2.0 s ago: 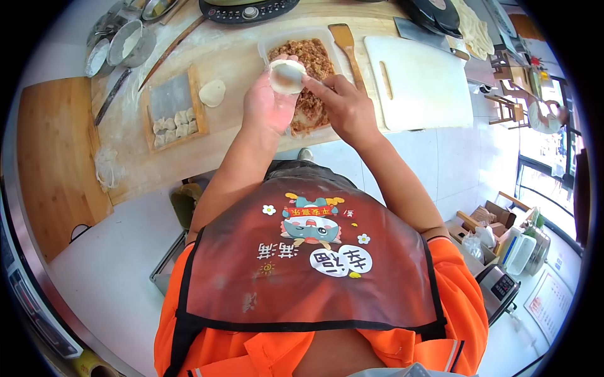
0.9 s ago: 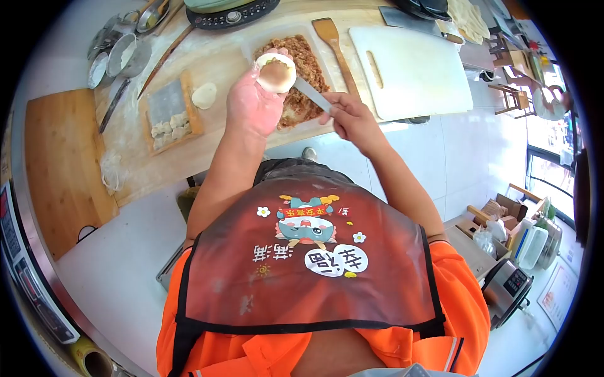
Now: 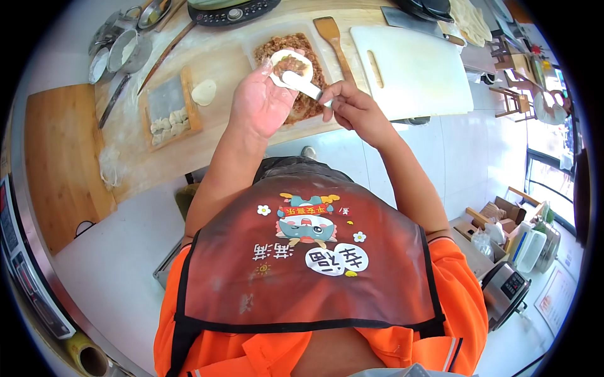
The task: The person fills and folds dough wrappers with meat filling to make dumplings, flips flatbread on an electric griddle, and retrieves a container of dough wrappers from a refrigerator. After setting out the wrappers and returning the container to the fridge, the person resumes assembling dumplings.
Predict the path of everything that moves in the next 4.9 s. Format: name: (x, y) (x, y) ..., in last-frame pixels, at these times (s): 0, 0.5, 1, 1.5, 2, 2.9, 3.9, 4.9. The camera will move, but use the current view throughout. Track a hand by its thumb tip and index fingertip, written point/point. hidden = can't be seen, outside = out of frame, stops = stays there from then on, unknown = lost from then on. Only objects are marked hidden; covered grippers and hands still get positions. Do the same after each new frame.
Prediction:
flat metal filling spreader: (310, 90) (290, 52) (245, 1) (169, 35) (171, 30) (181, 31) hidden (219, 58)
round dumpling wrapper: (291, 70) (301, 89) (245, 81) (199, 96) (201, 82) (239, 127) (184, 97) hidden
round dumpling wrapper: (204, 91) (204, 91) (204, 91) (204, 91) (204, 91) (204, 91) (200, 93) (169, 97)
left hand: (266, 63)/(286, 54) (297, 73)/(314, 71) (223, 77)/(250, 46) (170, 103)/(188, 73) (160, 75)/(200, 62) (214, 96)/(243, 83) (177, 91)/(180, 95) (150, 102)/(160, 94)
right hand: (340, 105)/(328, 101) (314, 89)/(315, 81) (246, 70)/(250, 58) (190, 89)/(198, 82) (183, 75)/(192, 59) (201, 98)/(185, 86) (204, 101)/(208, 92) (209, 72)/(219, 73)

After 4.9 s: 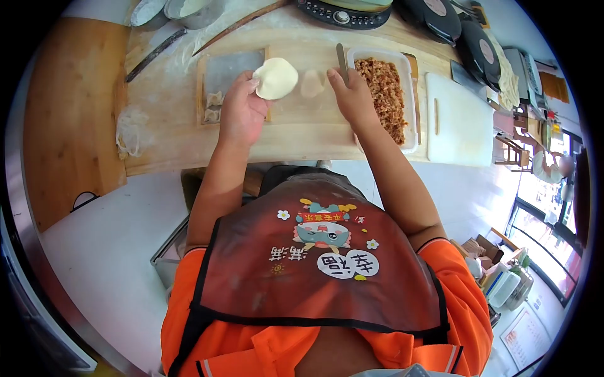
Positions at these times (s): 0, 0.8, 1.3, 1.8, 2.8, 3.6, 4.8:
flat metal filling spreader: (342, 62) (394, 123) (377, 135) (400, 134) (429, 110) (403, 101) (403, 105)
round dumpling wrapper: (276, 78) (329, 101) (328, 106) (347, 98) (406, 105) (385, 97) (376, 87)
left hand: (253, 74)/(266, 70) (322, 93)/(330, 89) (322, 98)/(333, 87) (337, 84)/(349, 77) (396, 87)/(410, 84) (373, 85)/(384, 77) (361, 78)/(374, 70)
right hand: (327, 72)/(331, 76) (411, 135)/(412, 131) (393, 137)/(385, 135) (409, 134)/(402, 136) (438, 133)/(436, 117) (417, 125)/(414, 109) (417, 123)/(412, 109)

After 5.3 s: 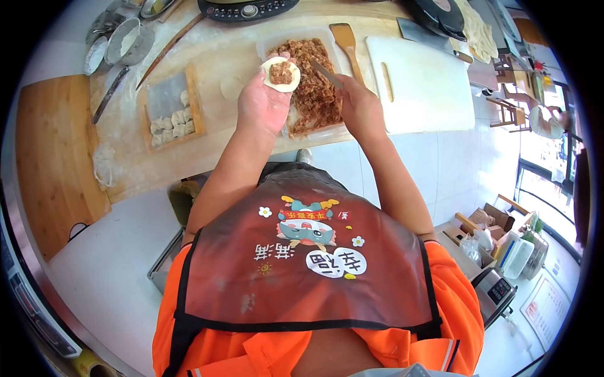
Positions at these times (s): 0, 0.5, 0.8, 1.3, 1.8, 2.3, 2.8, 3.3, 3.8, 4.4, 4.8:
flat metal filling spreader: (328, 75) (306, 81) (317, 73) (324, 99) (327, 76) (286, 23) (183, 29) outside outside (196, 25) (234, 61)
round dumpling wrapper: (280, 74) (286, 77) (291, 76) (303, 71) (319, 99) (274, 109) (208, 122) (228, 96) (303, 145) (165, 95) (172, 102)
left hand: (262, 70)/(280, 56) (266, 68)/(286, 56) (271, 68)/(292, 57) (283, 59)/(306, 51) (303, 73)/(324, 71) (268, 100)/(290, 69) (173, 142)/(203, 69) (193, 84)/(242, 77) (259, 87)/(306, 86) (143, 93)/(172, 93) (169, 96)/(168, 95)
right hand: (346, 94)/(336, 79) (338, 101)/(324, 85) (343, 97)/(329, 81) (350, 111)/(345, 109) (342, 112)/(344, 102) (283, 92)/(294, 80) (210, 101)/(218, 90) (223, 89)/(235, 57) (319, 115)/(257, 84) (202, 62)/(208, 25) (233, 80)/(247, 51)

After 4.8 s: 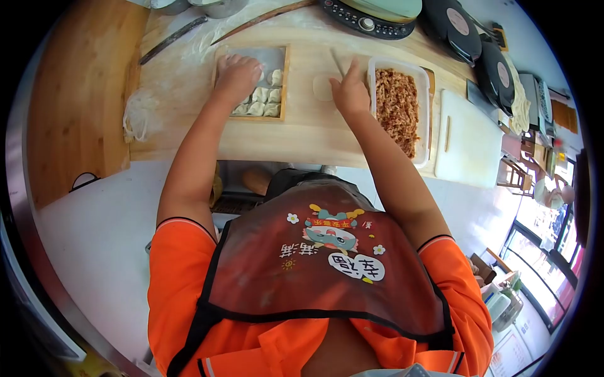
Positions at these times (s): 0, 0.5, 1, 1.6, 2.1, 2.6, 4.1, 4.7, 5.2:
flat metal filling spreader: (339, 64) (327, 61) (379, 61) (407, 146) (389, 148) (423, 133) (413, 137) (435, 143) (466, 144)
round dumpling wrapper: (325, 88) (325, 88) (351, 93) (342, 108) (328, 112) (382, 110) (368, 113) (390, 113) (413, 144)
left hand: (260, 68)/(256, 66) (268, 53)/(268, 46) (358, 94)/(360, 93) (360, 103)/(367, 101) (337, 106)/(349, 103) (386, 106)/(399, 101) (370, 108)/(384, 105) (398, 112)/(410, 110) (431, 140)/(442, 145)
right hand: (332, 82)/(354, 61) (328, 77)/(335, 75) (373, 80)/(374, 81) (420, 149)/(419, 149) (398, 149)/(393, 147) (434, 147)/(428, 134) (428, 151)/(420, 141) (453, 168)/(449, 152) (453, 178)/(457, 170)

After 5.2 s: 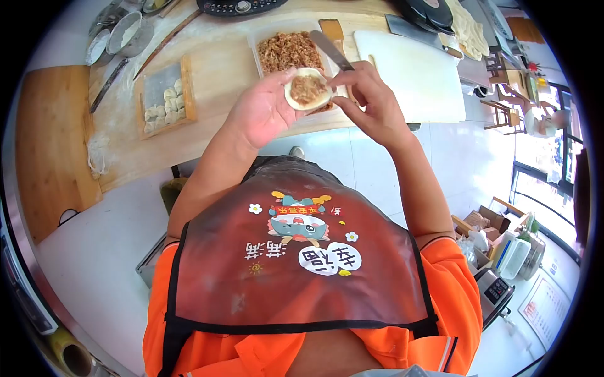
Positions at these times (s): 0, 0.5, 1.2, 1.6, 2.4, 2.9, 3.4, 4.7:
flat metal filling spreader: (333, 53) (282, 29) (202, 2) (218, 7) (185, 5) (170, 25) (225, 77) (236, 87)
round dumpling wrapper: (308, 90) (291, 93) (193, 92) (214, 83) (209, 102) (193, 110) (150, 103) (128, 127)
plastic tub of meat filling: (292, 68) (292, 68) (292, 68) (292, 68) (292, 68) (292, 68) (292, 68) (274, 71)
wooden dumpling tray: (165, 98) (165, 98) (165, 98) (165, 98) (165, 98) (165, 98) (165, 98) (133, 123)
left hand: (290, 70)/(316, 70) (289, 83)/(309, 75) (144, 117)/(178, 39) (179, 83)/(208, 82) (155, 84)/(206, 63) (143, 93)/(187, 71) (150, 93)/(149, 94) (113, 139)/(114, 142)
right hand: (341, 99)/(338, 86) (292, 77)/(295, 68) (187, 81)/(198, 72) (202, 80)/(212, 72) (173, 73)/(161, 72) (162, 79)/(147, 77) (223, 102)/(219, 84) (306, 82)/(310, 76)

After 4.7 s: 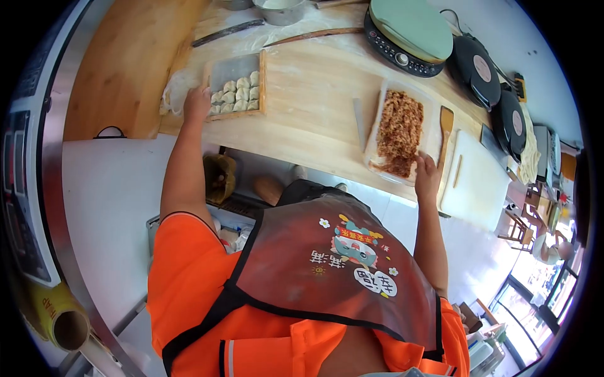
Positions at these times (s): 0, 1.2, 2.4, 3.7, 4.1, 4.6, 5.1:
plastic tub of meat filling: (400, 133) (324, 98) stops
wooden dumpling tray: (234, 86) hidden hidden hidden (329, 20) stops
wooden spatula: (444, 139) (453, 137) (462, 67) (431, 68) (449, 39) (464, 68) (460, 43)
green electric griddle lid: (412, 28) (437, 28) outside outside stops
large round flatbread: hidden hidden (438, 24) (438, 40) (451, 11) (431, 27) (426, 22)
left hand: (208, 88)/(205, 91) (400, 41)/(407, 34) unknown
right hand: (418, 158)/(420, 152) (456, 173)/(460, 168) (485, 87)/(481, 83) (440, 77)/(434, 72) (458, 64)/(463, 52) (480, 96)/(479, 85) (478, 60)/(474, 58)

